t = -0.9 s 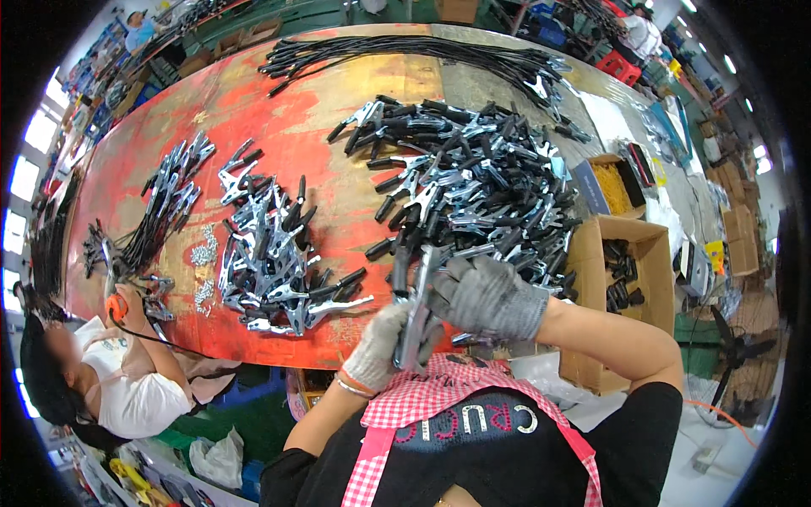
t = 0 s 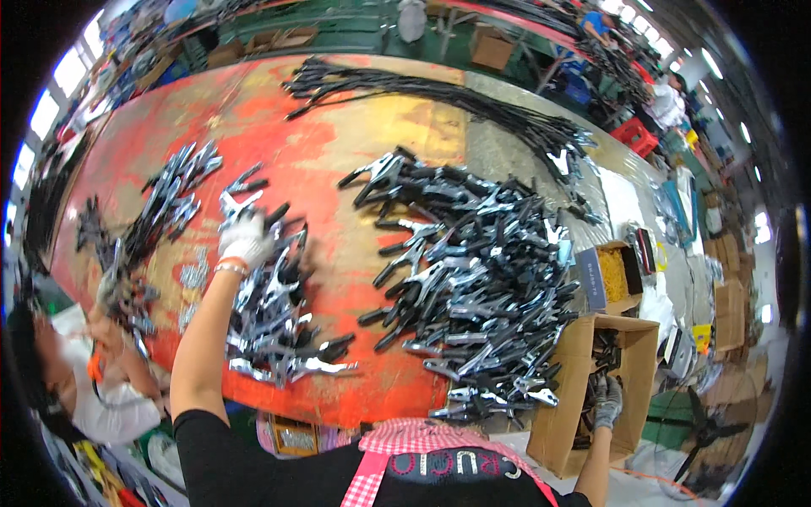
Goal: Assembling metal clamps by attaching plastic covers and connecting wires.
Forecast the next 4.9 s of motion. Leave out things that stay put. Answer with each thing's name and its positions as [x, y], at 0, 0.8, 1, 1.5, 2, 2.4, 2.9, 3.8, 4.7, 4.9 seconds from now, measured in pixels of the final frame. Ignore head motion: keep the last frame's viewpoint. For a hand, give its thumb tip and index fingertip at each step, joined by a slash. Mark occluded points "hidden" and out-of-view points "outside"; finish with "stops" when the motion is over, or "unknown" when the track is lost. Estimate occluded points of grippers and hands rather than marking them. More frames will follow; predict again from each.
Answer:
bunch of metal clamps with black covers: [375, 175] [370, 185] [380, 182] [405, 395] [422, 407] [415, 404] [424, 396] [419, 434] [402, 431] [355, 341]
silver spring clamp with black grips: hidden hidden [375, 217] [327, 201] stops
left hand: [274, 228]/[262, 218] [357, 203]/[344, 196] [377, 209]/[362, 201] [396, 405]/[407, 366] [423, 401]/[433, 376] [421, 396]/[419, 391] [428, 403]/[423, 393] [417, 424]/[433, 411] [402, 444]/[406, 430] [362, 344]/[361, 341]
right hand: [602, 383]/[606, 380] [595, 373]/[597, 371] [558, 339]/[573, 329] [424, 392]/[412, 365] [436, 389]/[425, 368] [431, 403]/[426, 383] [457, 402]/[448, 389] [436, 430]/[434, 417] [628, 362]/[629, 363] [629, 381]/[637, 377]

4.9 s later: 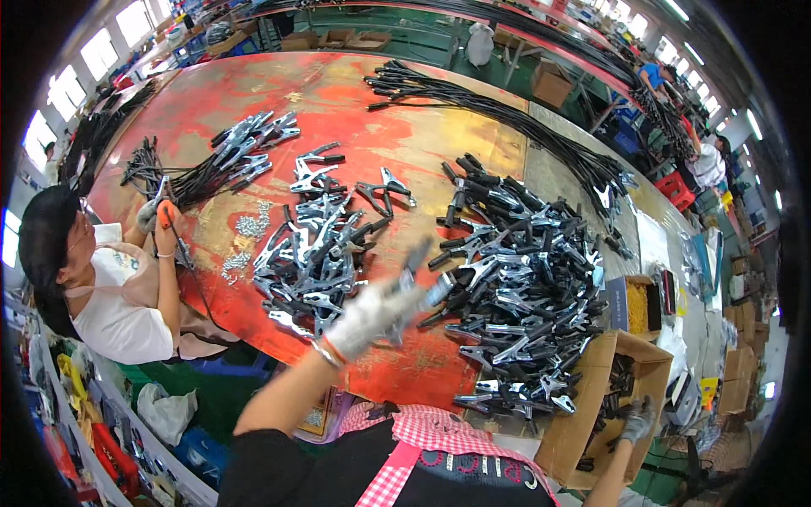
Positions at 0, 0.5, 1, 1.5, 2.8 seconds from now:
bunch of metal clamps with black covers: [418, 294] [347, 203] hidden hidden hidden
metal clamp with black handle covers: hidden hidden [431, 199] [452, 364] hidden
left hand: [420, 302]/[417, 301] [364, 232]/[358, 221] [382, 311]/[390, 310] [457, 350]/[465, 339] [409, 386]/[406, 377]
right hand: [638, 403]/[646, 401] [556, 277]/[561, 268] [446, 213]/[437, 217] [481, 371]/[472, 352] [456, 282]/[463, 269]

